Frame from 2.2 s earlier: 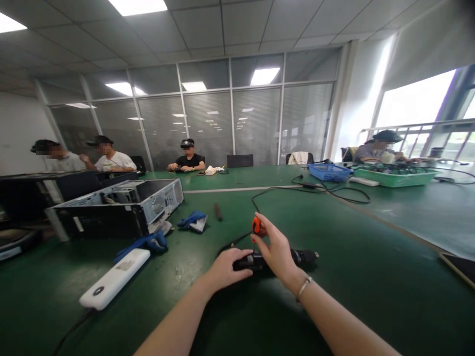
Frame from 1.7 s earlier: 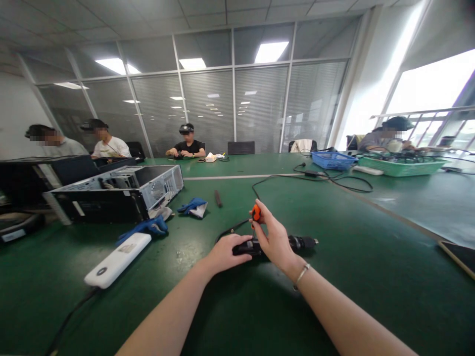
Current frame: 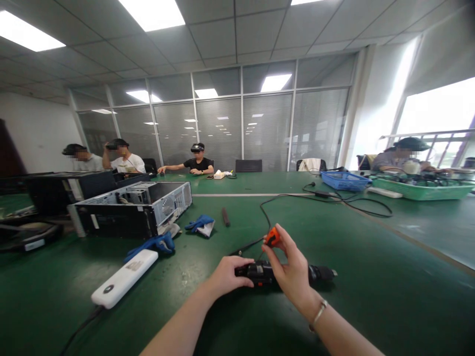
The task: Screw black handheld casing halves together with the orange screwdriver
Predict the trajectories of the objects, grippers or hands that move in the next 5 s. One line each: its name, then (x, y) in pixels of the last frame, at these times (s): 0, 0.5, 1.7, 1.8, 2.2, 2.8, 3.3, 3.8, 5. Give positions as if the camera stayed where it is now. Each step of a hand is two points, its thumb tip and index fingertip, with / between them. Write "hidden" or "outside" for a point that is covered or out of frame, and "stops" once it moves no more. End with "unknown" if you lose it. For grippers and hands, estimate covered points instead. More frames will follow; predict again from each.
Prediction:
orange-handled screwdriver: (270, 241) (263, 248) (249, 250) (249, 250) (249, 248) (249, 250) (248, 246) (256, 245) hidden
black corded electric driver body: (281, 277) (283, 277) (285, 273) (285, 274) (285, 273) (284, 269) (281, 269) (287, 270) (282, 275)
black casing half: (273, 270) (277, 270) (285, 267) (284, 268) (285, 267) (284, 264) (280, 263) (287, 264) (279, 268)
left hand: (255, 289)/(256, 262) (260, 290)/(259, 274) (258, 285)/(257, 276) (257, 285)/(256, 276) (257, 286)/(257, 277) (254, 278)/(256, 273) (253, 275)/(256, 270) (254, 279)/(257, 269) (256, 291)/(258, 262)
right hand: (269, 249)/(276, 226) (261, 258)/(268, 235) (251, 259)/(244, 240) (253, 258)/(245, 238) (253, 258)/(247, 236) (252, 259)/(244, 237) (252, 257)/(245, 232) (259, 254)/(256, 232) (288, 297)/(274, 276)

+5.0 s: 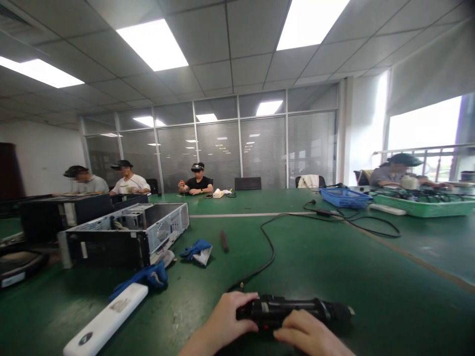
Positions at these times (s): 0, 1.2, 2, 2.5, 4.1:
black corded electric driver body: (288, 316) hidden hidden (431, 296) (411, 284)
black casing half: (284, 307) hidden hidden (358, 274) (287, 331)
left hand: (260, 337)/(260, 297) (248, 308)/(252, 293) (249, 306)/(253, 295) (249, 306)/(253, 297) outside/(263, 320)

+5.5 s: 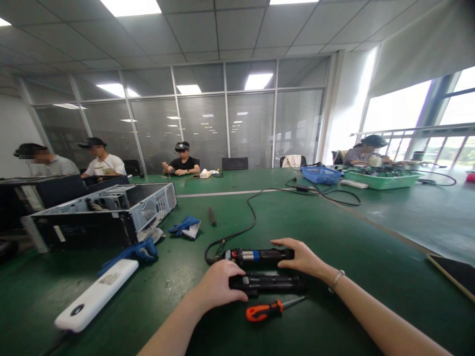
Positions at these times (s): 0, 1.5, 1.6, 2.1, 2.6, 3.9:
black casing half: (267, 284) (254, 250) stops
left hand: (247, 305)/(248, 276) (232, 261)/(234, 246) (229, 258)/(234, 247) (227, 256)/(233, 247) (227, 258)/(232, 249) (229, 260)/(235, 247)
right hand: (280, 264)/(272, 243) (274, 255)/(264, 246) (274, 255)/(264, 246) (273, 256)/(264, 247) stops

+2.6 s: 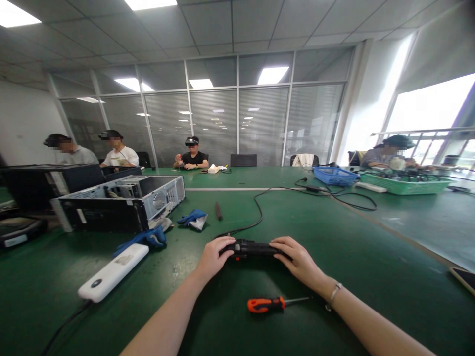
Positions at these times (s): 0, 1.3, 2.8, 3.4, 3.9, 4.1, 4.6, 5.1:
orange-handled screwdriver: (275, 304) (275, 304) (268, 299) (257, 246) (257, 244) (251, 246) (244, 243) (253, 242)
black corded electric driver body: (260, 253) (260, 252) (265, 262) stops
black casing half: (258, 247) (257, 247) (261, 257) (261, 256) (262, 256) (260, 255) (255, 255) (259, 255)
left hand: (231, 251)/(237, 243) (233, 253)/(239, 241) (240, 268)/(244, 248) (243, 266)/(244, 247) (243, 265)/(245, 247) (243, 264)/(244, 248) (243, 264)/(244, 256) (242, 265)/(244, 247)
right hand: (278, 255)/(269, 246) (277, 256)/(268, 245) (263, 311)/(264, 304) (259, 252)/(255, 231) (258, 249)/(254, 226) (254, 254)/(246, 232) (245, 246)/(236, 228) (254, 247)/(248, 226)

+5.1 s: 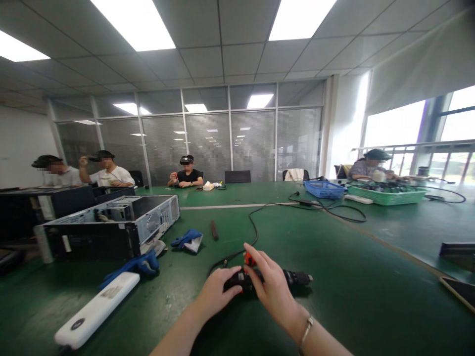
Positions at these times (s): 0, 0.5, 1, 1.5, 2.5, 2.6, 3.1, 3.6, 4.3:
orange-handled screwdriver: (250, 262) (246, 263) (248, 266) (247, 268) (250, 264) (250, 266) (260, 255) (258, 248) (259, 249)
black corded electric driver body: (264, 282) (264, 282) (264, 281) (264, 283) (263, 283) (263, 283) (269, 290) stops
left hand: (241, 290)/(242, 269) (242, 290)/(243, 271) (241, 290)/(242, 273) (241, 292)/(242, 271) (241, 298)/(243, 272) (241, 299)/(243, 274) (248, 309)/(248, 278) (245, 308)/(247, 277) (245, 306)/(247, 276)
right hand: (252, 268)/(244, 246) (249, 273)/(241, 251) (248, 273)/(242, 254) (251, 272)/(243, 255) (252, 274)/(250, 250) (250, 274)/(247, 252) (257, 265)/(266, 240) (257, 256)/(261, 232) (258, 257)/(261, 235)

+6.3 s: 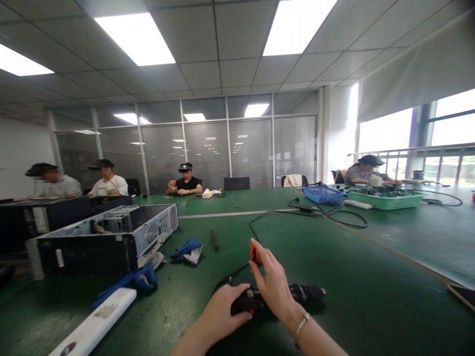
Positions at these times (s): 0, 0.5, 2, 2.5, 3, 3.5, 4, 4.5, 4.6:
orange-handled screwdriver: (255, 260) (254, 259) (250, 269) (235, 278) stops
black casing half: (263, 296) (263, 295) (269, 296) (275, 296) stops
left hand: (250, 321)/(250, 288) (250, 321)/(251, 288) (252, 329)/(248, 301) (250, 321)/(249, 304) stops
right hand: (255, 262)/(252, 240) (256, 261)/(253, 238) (249, 278)/(255, 252) (232, 283)/(230, 262) (234, 278)/(228, 256) (236, 279)/(229, 256) (237, 281)/(230, 257) (236, 284)/(227, 260) (235, 284)/(227, 262)

